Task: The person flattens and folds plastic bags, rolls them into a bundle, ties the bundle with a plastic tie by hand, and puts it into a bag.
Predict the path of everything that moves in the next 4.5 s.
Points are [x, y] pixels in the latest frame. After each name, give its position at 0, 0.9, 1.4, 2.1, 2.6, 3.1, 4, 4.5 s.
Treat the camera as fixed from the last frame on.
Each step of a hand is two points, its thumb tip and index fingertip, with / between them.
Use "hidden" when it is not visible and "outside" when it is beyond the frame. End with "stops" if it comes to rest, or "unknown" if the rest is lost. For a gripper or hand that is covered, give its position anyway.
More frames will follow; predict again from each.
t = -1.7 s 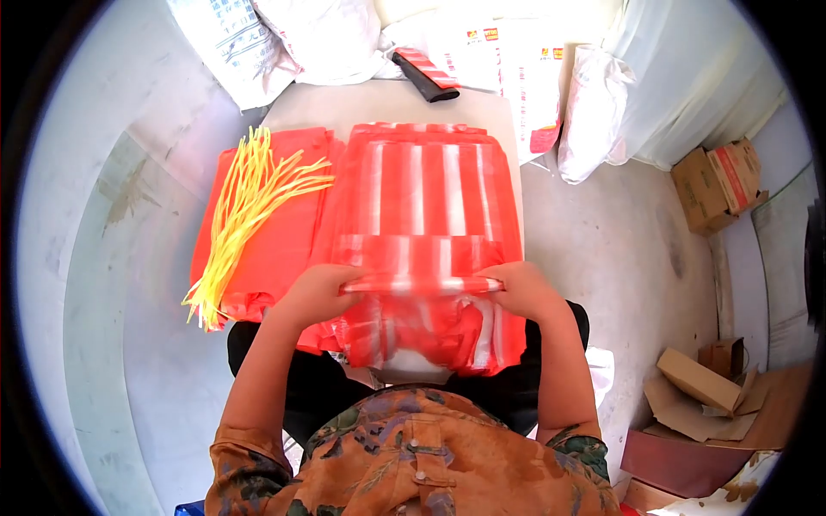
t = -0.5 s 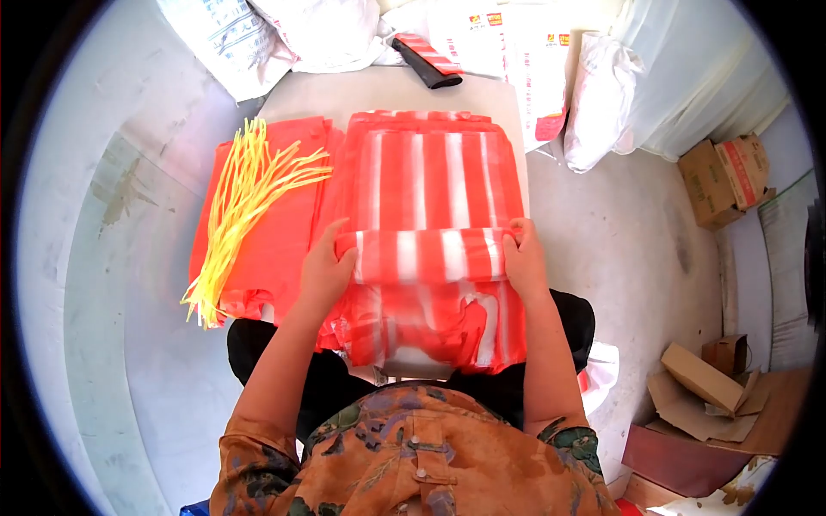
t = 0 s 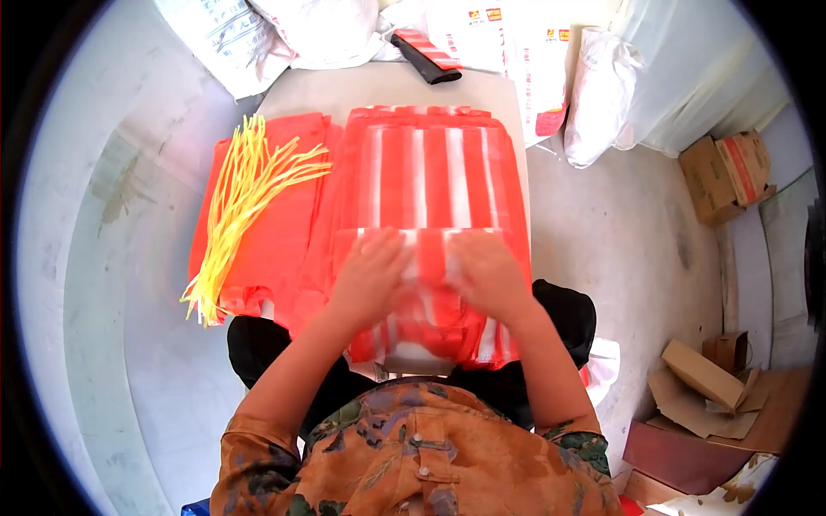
left hand: [401, 280]/[405, 243] [400, 281]/[406, 267] [420, 299]/[421, 244] [407, 293]/[426, 261] [409, 300]/[419, 264] [403, 299]/[420, 273] [398, 307]/[419, 278] [393, 321]/[396, 293]
right hand: [462, 270]/[459, 239] [495, 202]/[488, 185] [473, 256]/[465, 232] [457, 248]/[444, 227] [500, 221]/[494, 200] [506, 209]/[497, 192] [448, 249]/[452, 211] [448, 249]/[451, 213]

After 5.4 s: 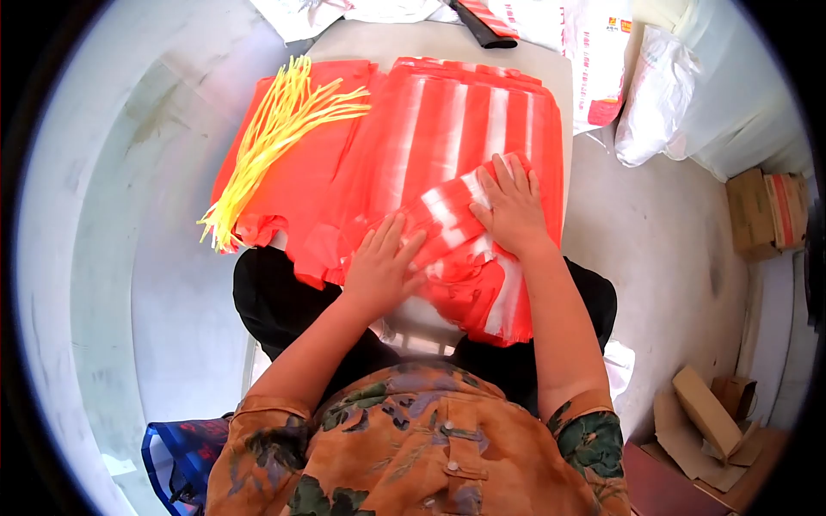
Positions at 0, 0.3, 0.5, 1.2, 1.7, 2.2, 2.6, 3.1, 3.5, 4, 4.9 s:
folded bundle of red-and-white striped plastic bags: [447, 217] [446, 226] [440, 233] [462, 219] [429, 222] [339, 192] [373, 204] [374, 198] [371, 192] [324, 198] [439, 193]
yellow plastic tie: hidden hidden hidden hidden hidden hidden hidden hidden [245, 183] [332, 167] [400, 189]
left hand: [421, 278]/[421, 230] [394, 273]/[390, 237] [376, 237]/[377, 216] [419, 240]/[410, 219] [434, 259]/[431, 217] [400, 276]/[383, 218] [243, 198]/[223, 181] [248, 191]/[246, 190] [253, 191]/[256, 194] [383, 184]/[405, 187] [395, 188]/[395, 190]
right hand: [475, 204]/[484, 169] [475, 205]/[484, 169] [475, 204]/[484, 169] [485, 235]/[496, 203] [472, 229]/[499, 198] [435, 242]/[464, 189] [438, 243]/[460, 193] [435, 242]/[460, 196] [438, 226]/[465, 189] [421, 223]/[451, 190] [511, 217]/[515, 227]

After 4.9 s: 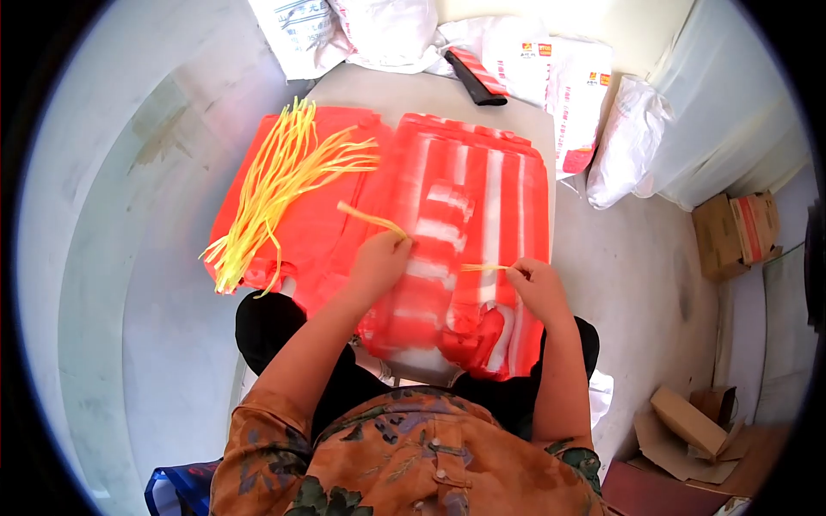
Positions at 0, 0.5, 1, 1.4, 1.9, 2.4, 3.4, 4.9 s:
yellow plastic tie: [416, 245] [482, 271] [475, 258] [476, 252] [471, 264] [458, 267] [467, 258] [465, 266]
left hand: [411, 245]/[408, 245] [462, 278]/[465, 274] [470, 268]/[476, 260] [466, 269]/[461, 267] [454, 265]/[459, 258] [430, 261]/[424, 261] [462, 277]/[473, 261] [457, 269]/[455, 265]
right hand: [512, 271]/[515, 279] [510, 257]/[494, 264] [500, 257]/[497, 253] [476, 270]/[479, 255] [475, 274]/[473, 271] [496, 271]/[492, 273] [461, 268]/[465, 268] [468, 268]/[470, 252]

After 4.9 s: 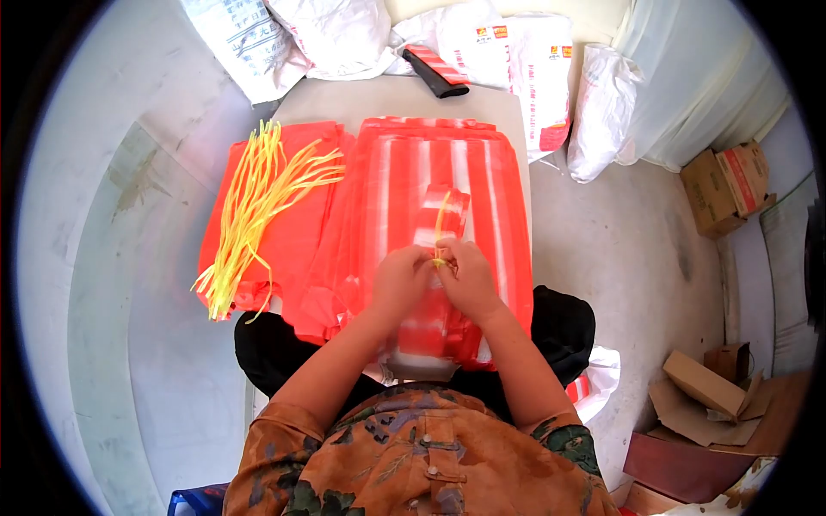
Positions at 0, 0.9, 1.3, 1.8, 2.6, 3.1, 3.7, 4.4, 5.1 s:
folded bundle of red-and-white striped plastic bags: [434, 271] [434, 275] [395, 290] [424, 293] [503, 291] [558, 319] [598, 415] [562, 399] [561, 401]
yellow plastic tie: [438, 261] [436, 265] [411, 270] [428, 279] [475, 271] [507, 290] [595, 407] [553, 398] [555, 401]
left hand: [430, 264]/[428, 261] [419, 272]/[414, 257] [399, 267]/[418, 262] [416, 277]/[429, 275] [468, 310]/[464, 294] [484, 373]/[488, 333] [418, 254]/[420, 221] [413, 253]/[416, 221] unknown
right hand: [441, 262]/[440, 246] [457, 269]/[464, 246] [441, 260]/[450, 227] [445, 271]/[444, 251] [492, 271]/[506, 247] [513, 323]/[524, 280] [588, 420]/[604, 406] [541, 407]/[554, 404] [529, 415]/[546, 418]

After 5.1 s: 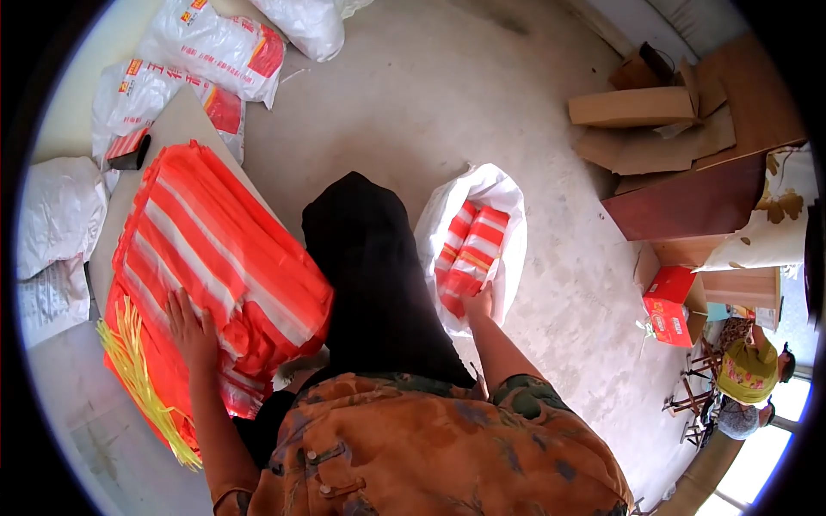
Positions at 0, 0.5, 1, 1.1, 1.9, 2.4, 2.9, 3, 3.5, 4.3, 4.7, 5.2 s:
right hand: [462, 294]/[484, 279] [441, 300]/[451, 277] [448, 286]/[460, 245] [449, 287]/[459, 245] [456, 246]/[479, 216] [442, 296]/[451, 265] [437, 248]/[448, 223] [418, 212]/[432, 186] [327, 220]/[327, 196] [344, 223]/[358, 217] [329, 230]/[342, 224] [293, 242]/[300, 230]

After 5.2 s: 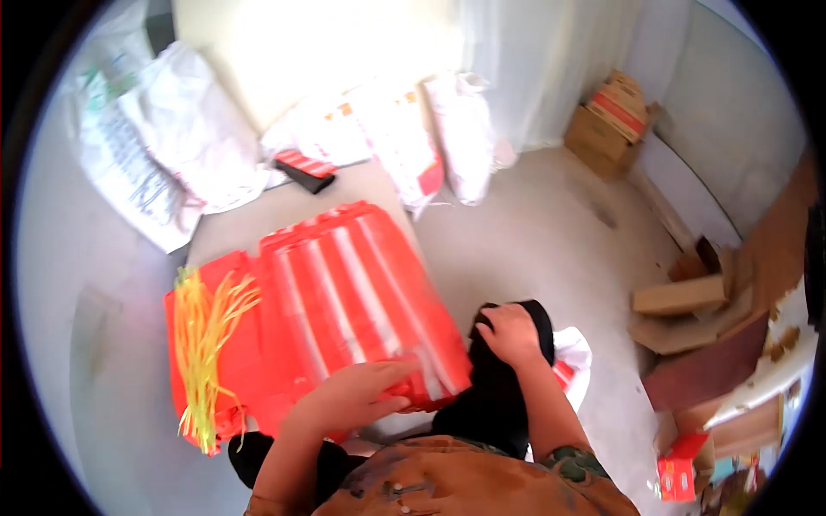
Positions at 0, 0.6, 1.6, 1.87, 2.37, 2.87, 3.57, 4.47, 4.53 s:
left hand: [404, 401]/[418, 366] outside outside outside outside outside outside outside outside

